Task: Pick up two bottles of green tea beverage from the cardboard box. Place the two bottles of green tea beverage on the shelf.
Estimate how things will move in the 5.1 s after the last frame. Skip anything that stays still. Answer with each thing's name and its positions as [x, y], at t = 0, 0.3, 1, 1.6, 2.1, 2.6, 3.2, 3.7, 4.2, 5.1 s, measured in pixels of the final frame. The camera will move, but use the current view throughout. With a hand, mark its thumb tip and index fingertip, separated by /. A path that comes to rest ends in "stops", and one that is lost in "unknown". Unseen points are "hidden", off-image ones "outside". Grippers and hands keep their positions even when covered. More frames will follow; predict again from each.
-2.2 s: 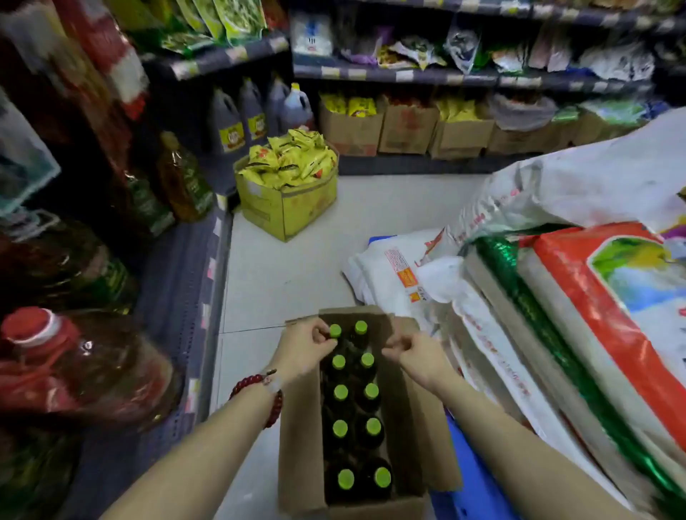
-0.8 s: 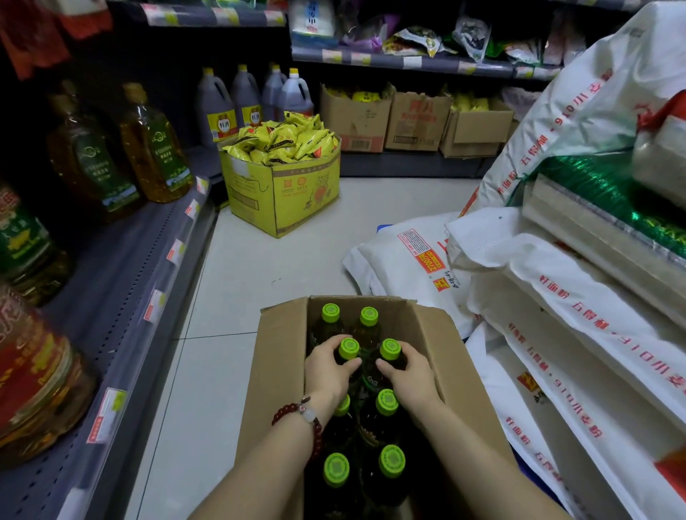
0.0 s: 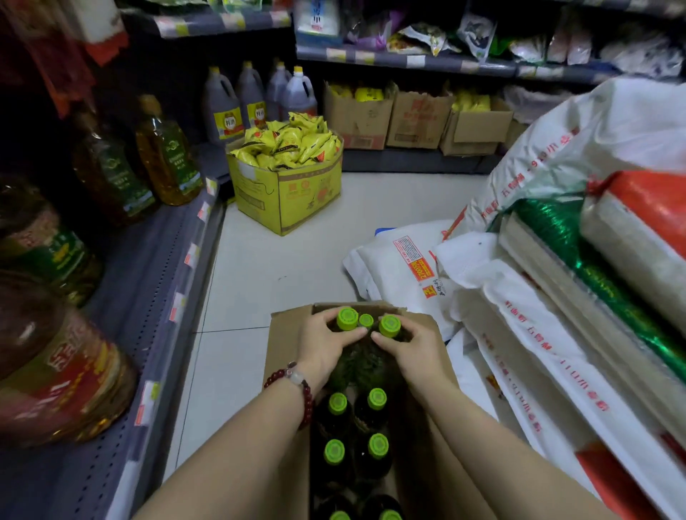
green tea bottle: [343, 359] [360, 190] hidden hidden hidden hidden hidden hidden hidden hidden
green tea bottle: [378, 362] [446, 213] hidden hidden hidden hidden hidden hidden hidden hidden
left hand: [368, 332]/[360, 315] [407, 167]/[397, 144] unknown
right hand: [373, 338]/[374, 323] [410, 174]/[424, 182] unknown

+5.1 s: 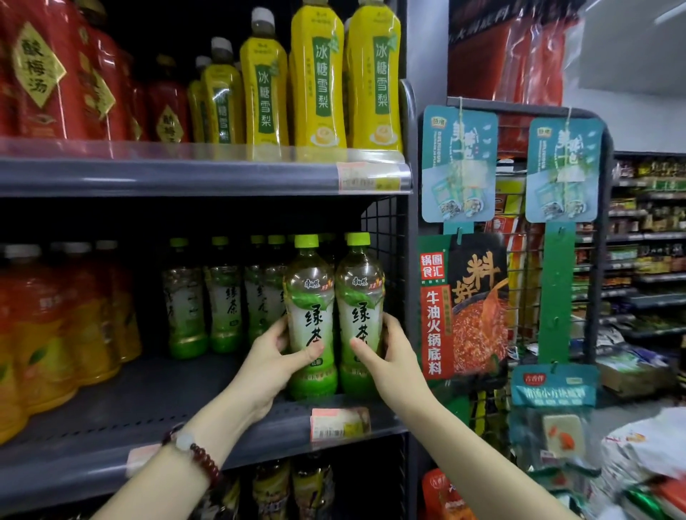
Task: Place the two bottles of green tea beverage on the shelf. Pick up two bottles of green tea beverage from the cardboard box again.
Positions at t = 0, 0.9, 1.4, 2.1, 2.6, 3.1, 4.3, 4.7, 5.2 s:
green tea bottle: [360, 316] [361, 302] stops
left hand: [329, 349]/[307, 315] [343, 397]/[334, 365] [548, 471]/[526, 437] outside outside/[674, 453] outside outside outside outside
right hand: [351, 337]/[372, 307] [395, 394]/[393, 363] [584, 468]/[588, 446] outside outside outside outside outside outside

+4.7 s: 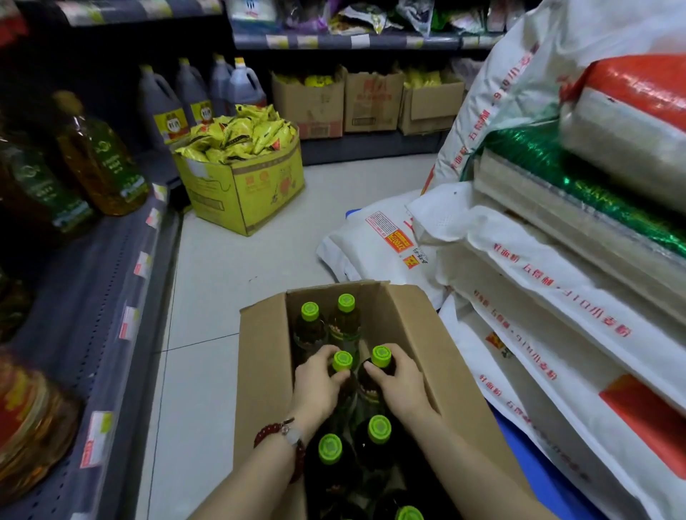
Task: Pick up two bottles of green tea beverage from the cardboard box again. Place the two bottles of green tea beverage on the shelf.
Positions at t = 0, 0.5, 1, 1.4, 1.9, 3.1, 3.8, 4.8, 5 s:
green tea bottle: [340, 388] [335, 389] [323, 352] hidden hidden hidden hidden hidden hidden
green tea bottle: [375, 381] [369, 393] [374, 337] hidden hidden hidden hidden hidden hidden
left hand: [347, 370]/[340, 350] [352, 368]/[344, 354] [353, 319]/[333, 299] unknown
right hand: [365, 365]/[373, 358] [355, 375]/[360, 368] [358, 310]/[363, 293] unknown

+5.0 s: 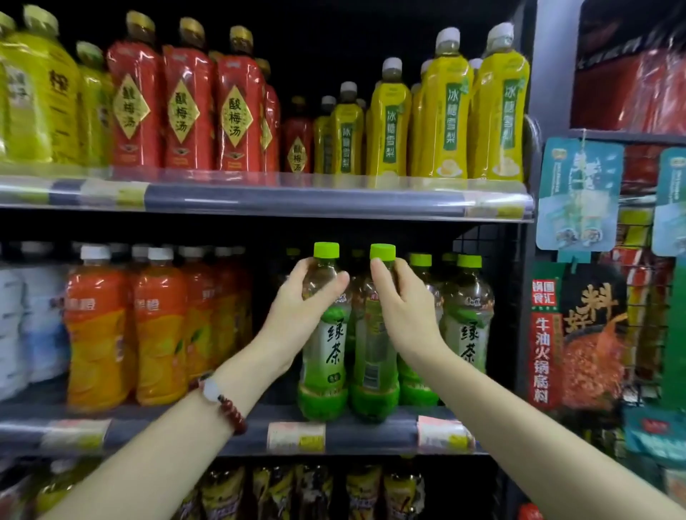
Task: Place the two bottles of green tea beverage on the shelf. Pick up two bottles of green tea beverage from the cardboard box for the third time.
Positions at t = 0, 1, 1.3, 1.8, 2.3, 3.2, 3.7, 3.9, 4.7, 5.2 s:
green tea bottle: [325, 335] [321, 326] [320, 327] [316, 325] [322, 322] [322, 319] [322, 319] [322, 319] hidden hidden
green tea bottle: [376, 336] [367, 321] [367, 327] [361, 323] [366, 321] [366, 323] [366, 323] [366, 323] hidden hidden
left hand: [350, 275]/[339, 260] [345, 347]/[325, 325] [339, 347]/[322, 315] [331, 358]/[318, 321] [338, 350]/[314, 317] [340, 378]/[339, 349] [523, 437]/[517, 409] [677, 497]/[657, 466] outside outside
right hand: [371, 260]/[370, 267] [350, 339]/[371, 325] [349, 339]/[373, 331] [345, 346]/[367, 331] [352, 343]/[368, 332] [369, 389]/[377, 355] [563, 452]/[554, 436] outside outside outside

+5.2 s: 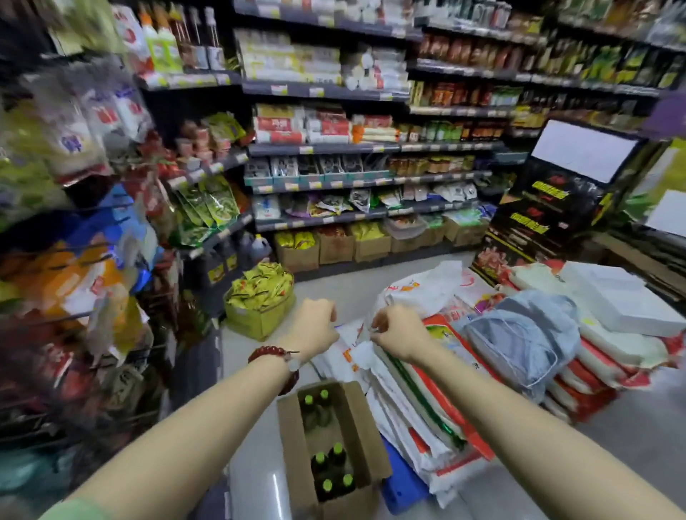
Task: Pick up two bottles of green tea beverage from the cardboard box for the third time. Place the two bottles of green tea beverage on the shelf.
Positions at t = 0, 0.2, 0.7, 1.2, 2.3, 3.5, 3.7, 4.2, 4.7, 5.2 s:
green tea bottle: [320, 466] [320, 466] [320, 466] [320, 466] [324, 454] [331, 331] [317, 279] [204, 242] outside hidden
green tea bottle: [338, 458] [338, 458] [338, 458] [338, 458] [338, 455] [356, 335] [351, 283] [294, 230] outside hidden
left hand: [332, 328]/[333, 317] [341, 344]/[339, 337] [327, 425]/[325, 419] [327, 449]/[321, 444] [330, 437]/[322, 430] [346, 313]/[340, 310] [337, 251]/[330, 245] [222, 139]/[215, 129] unknown
right hand: [376, 334]/[374, 330] [382, 343]/[380, 341] [358, 425]/[358, 427] [340, 446]/[339, 441] [331, 439]/[334, 434] [348, 314]/[351, 314] [342, 256]/[344, 253] [258, 144]/[259, 142] outside unknown

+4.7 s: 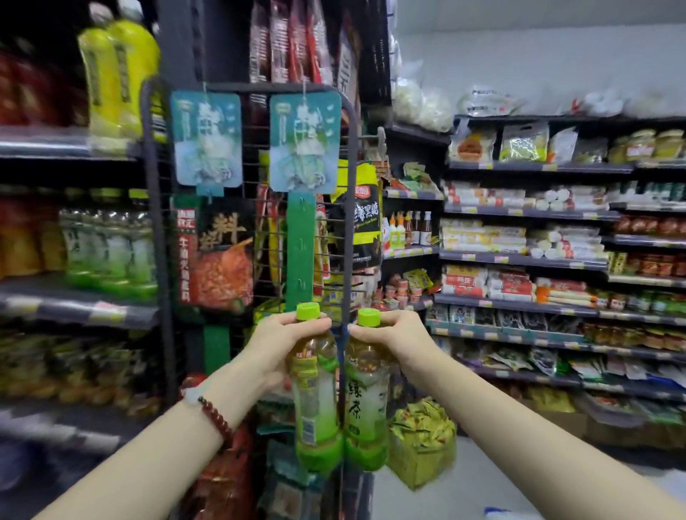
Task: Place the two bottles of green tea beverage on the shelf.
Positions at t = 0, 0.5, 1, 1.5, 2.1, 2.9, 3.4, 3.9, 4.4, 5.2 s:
green tea bottle: [315, 390] [106, 344] [18, 326] outside outside outside outside outside [14, 233] [6, 231]
green tea bottle: [367, 392] [165, 355] [67, 330] outside outside outside outside [27, 238] [42, 236] [38, 236]
left hand: [332, 327]/[332, 320] [158, 294]/[156, 286] [58, 272]/[67, 264] outside outside outside outside/[3, 226] [11, 258]/[22, 243] [25, 254]/[32, 240] outside/[4, 249]
right hand: [346, 333]/[349, 329] [160, 302]/[177, 292] [60, 281]/[67, 273] outside outside outside outside/[18, 226] [7, 250]/[57, 235] [27, 248]/[68, 239] [26, 261]/[52, 247]

